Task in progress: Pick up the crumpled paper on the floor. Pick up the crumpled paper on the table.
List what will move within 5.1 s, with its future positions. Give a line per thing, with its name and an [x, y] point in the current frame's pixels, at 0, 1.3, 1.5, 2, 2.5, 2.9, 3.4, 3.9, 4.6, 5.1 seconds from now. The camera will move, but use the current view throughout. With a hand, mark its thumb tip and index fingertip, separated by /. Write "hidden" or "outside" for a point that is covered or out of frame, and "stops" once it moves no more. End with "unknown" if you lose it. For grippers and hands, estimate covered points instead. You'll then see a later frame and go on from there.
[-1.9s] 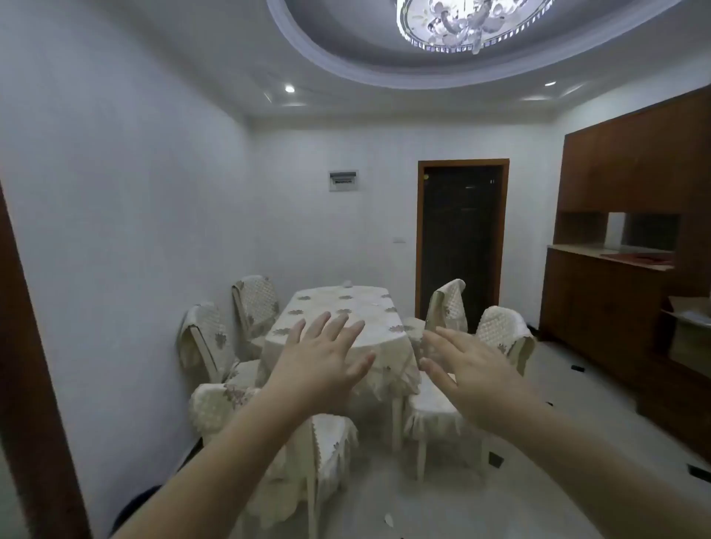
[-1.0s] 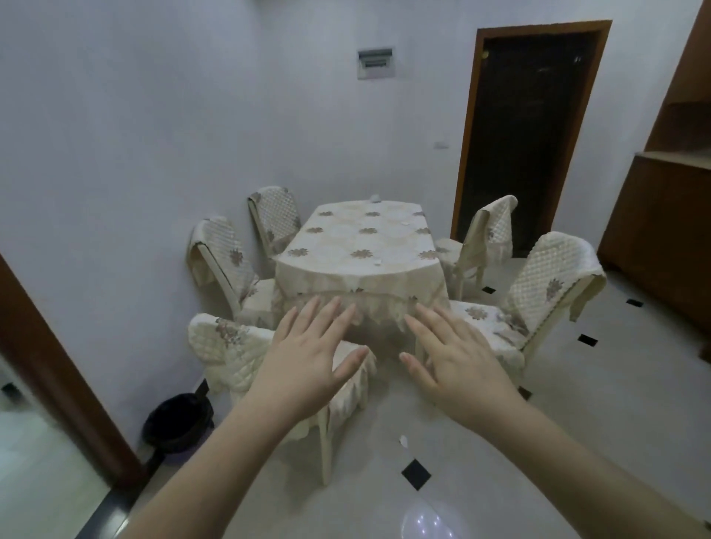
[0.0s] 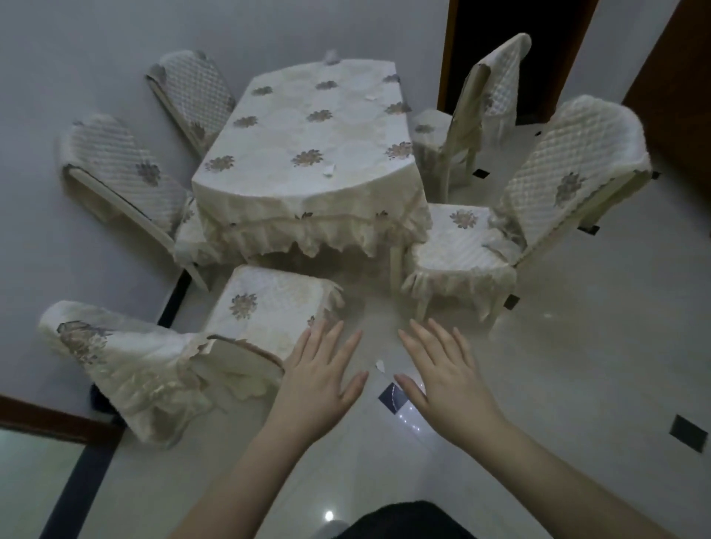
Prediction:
crumpled white paper scrap: [380, 366] [380, 366] [380, 366] [377, 366] [379, 339] [398, 248] [421, 177] [401, 156] [386, 135] [407, 138]
crumpled white paper scrap: [329, 171] [329, 171] [329, 171] [329, 171] [329, 171] [329, 171] [329, 171] [329, 171] [328, 167] [351, 150]
left hand: [363, 371]/[355, 333] [345, 298]/[343, 285] [358, 318]/[355, 304] [356, 352]/[353, 338] [355, 335]/[352, 327] [356, 266]/[354, 256] [369, 182]/[362, 173] [340, 165]/[337, 155] [327, 172]/[324, 168] [351, 153]/[347, 154]
right hand: [398, 370]/[407, 339] [372, 303]/[372, 286] [373, 330]/[373, 313] [375, 369]/[371, 353] [376, 335]/[378, 337] [395, 240]/[393, 242] [421, 165]/[417, 167] [396, 146]/[390, 140] [376, 121]/[373, 116] [397, 121]/[396, 117]

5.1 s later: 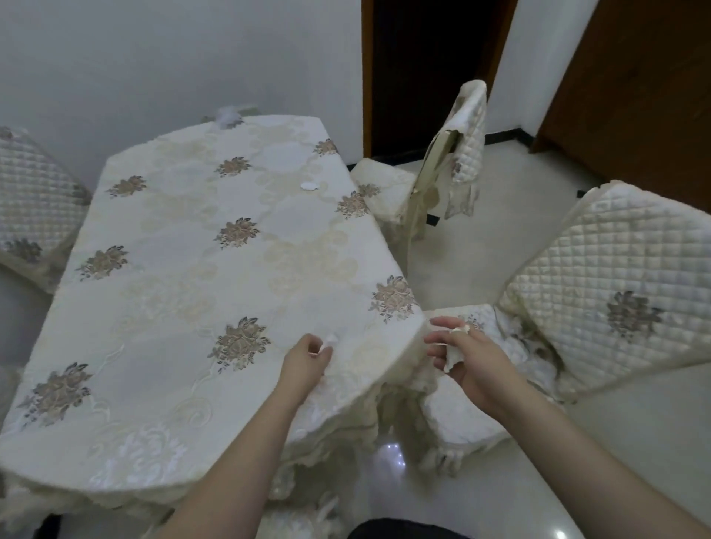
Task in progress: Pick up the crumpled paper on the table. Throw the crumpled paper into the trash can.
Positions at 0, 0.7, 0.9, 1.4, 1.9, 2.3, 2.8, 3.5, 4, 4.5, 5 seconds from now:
crumpled white paper scrap: [454, 352] outside outside outside outside outside outside outside outside [619, 93] [540, 92]
crumpled white paper scrap: [327, 343] [672, 382] outside outside outside outside outside outside [701, 109] [605, 116] [534, 122]
left hand: [329, 348]/[322, 352] [682, 387]/[690, 372] outside outside outside outside outside outside [706, 92]/[704, 92] [604, 102]/[604, 98] [532, 110]/[528, 104]
right hand: [436, 335]/[429, 324] outside outside outside outside outside outside outside outside/[708, 97] [611, 84]/[609, 86] [535, 85]/[535, 85]

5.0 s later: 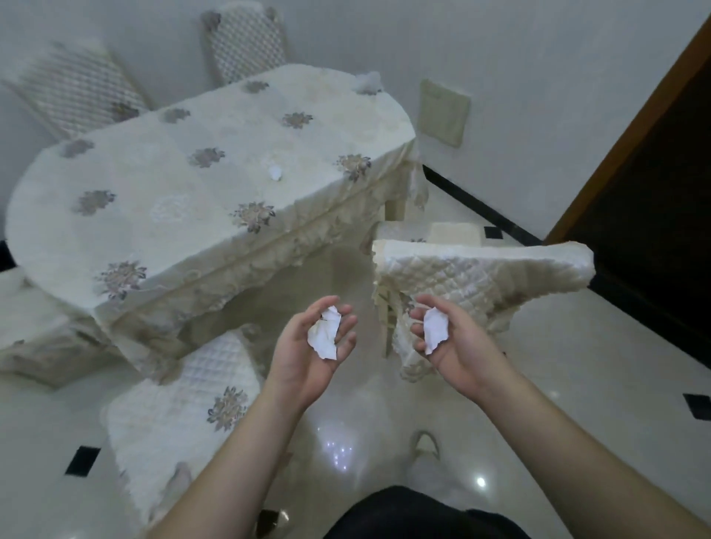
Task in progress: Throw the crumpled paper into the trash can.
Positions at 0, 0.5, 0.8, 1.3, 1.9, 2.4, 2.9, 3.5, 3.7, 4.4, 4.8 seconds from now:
crumpled white paper scrap: [435, 329] [397, 206] [354, 178] [274, 153] [276, 149] [280, 150] [283, 150] [350, 124] [398, 144] [595, 278] [694, 337]
crumpled white paper scrap: [324, 332] [297, 252] [263, 224] [190, 180] [200, 149] [202, 138] [206, 129] [291, 105] [331, 115] [516, 195] [611, 239]
left hand: [325, 312]/[338, 302] [293, 233]/[303, 222] [254, 203]/[264, 195] [178, 164]/[192, 155] [194, 135]/[206, 132] [197, 125]/[208, 123] [202, 116]/[214, 114] [292, 88]/[309, 90] [337, 95]/[356, 106] [536, 171]/[557, 189] [637, 214]/[666, 235]
right hand: [418, 304]/[413, 304] [382, 187]/[376, 190] [342, 157]/[334, 166] [253, 137]/[254, 140] [265, 147]/[268, 151] [268, 173]/[283, 172] [277, 142]/[276, 142] [351, 107]/[351, 110] [404, 122]/[403, 127] [638, 263]/[618, 257] outside

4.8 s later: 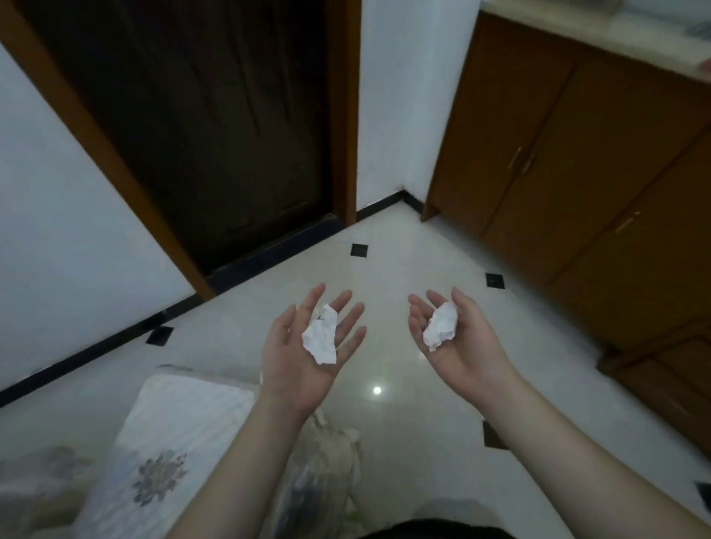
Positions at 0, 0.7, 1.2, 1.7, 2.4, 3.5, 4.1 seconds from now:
crumpled white paper scrap: [440, 326] [484, 222] [371, 183] [281, 147] [182, 128] outside outside
crumpled white paper scrap: [321, 336] [408, 215] [306, 206] [220, 175] [150, 148] outside outside
left hand: [304, 306]/[329, 289] [395, 192]/[410, 187] [288, 188]/[298, 185] [198, 161]/[207, 158] [124, 139]/[123, 136] outside outside
right hand: [447, 290]/[422, 293] [491, 196]/[468, 203] [368, 158]/[353, 170] [271, 127]/[259, 140] [164, 111]/[159, 126] outside outside

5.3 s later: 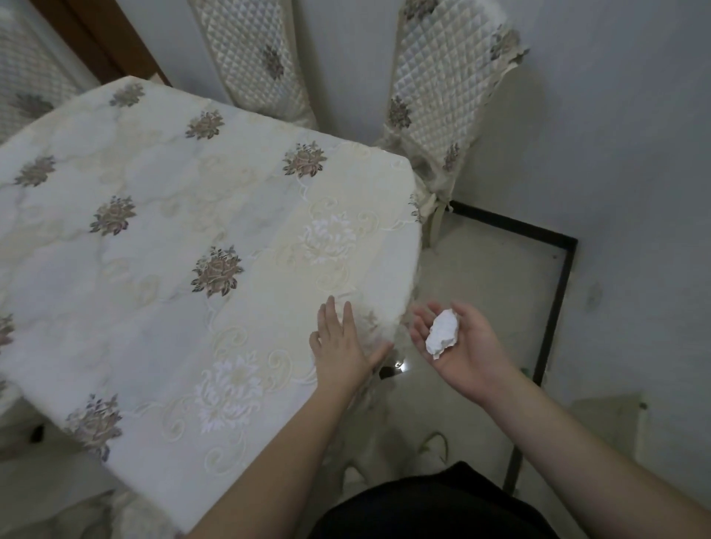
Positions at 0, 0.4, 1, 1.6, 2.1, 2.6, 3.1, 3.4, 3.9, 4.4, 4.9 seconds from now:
crumpled white paper scrap: [442, 332] [454, 330] [443, 339] [452, 387] [568, 390] [661, 356] [670, 304] [674, 284] [604, 306] [541, 359] [530, 352]
crumpled translucent white plastic: [368, 331] [383, 332] [332, 330] [329, 350] [424, 335] [491, 315] [533, 253] [569, 223] [548, 263] [502, 308] [491, 318]
left hand: [390, 342]/[346, 310] [381, 341]/[355, 334] [330, 325]/[335, 318] [338, 312]/[333, 345] [451, 299]/[447, 311] [526, 282]/[518, 303] [556, 223]/[548, 235] [581, 199]/[576, 216] [555, 248]/[570, 258] [510, 297]/[510, 304] [499, 310]/[498, 316]
right hand: [443, 299]/[424, 303] [453, 297]/[435, 301] [444, 307]/[425, 309] [460, 354]/[439, 347] [586, 358]/[559, 346] [686, 327]/[660, 318] [689, 279]/[669, 273] [689, 263]/[678, 260] [614, 292]/[608, 293] [533, 347]/[541, 352] [516, 375]/[529, 372]

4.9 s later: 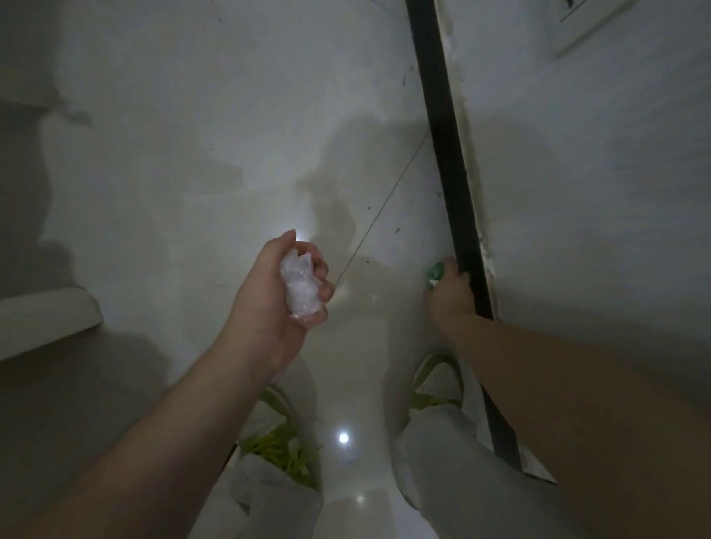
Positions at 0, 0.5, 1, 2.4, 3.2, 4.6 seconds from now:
crumpled white paper scrap: [460, 300] [427, 310] hidden hidden hidden hidden
crumpled translucent white plastic: [300, 282] [262, 348] hidden hidden hidden hidden
left hand: [307, 238]/[316, 262] [260, 274]/[274, 311] unknown
right hand: [431, 288]/[448, 261] [424, 263]/[430, 294] unknown

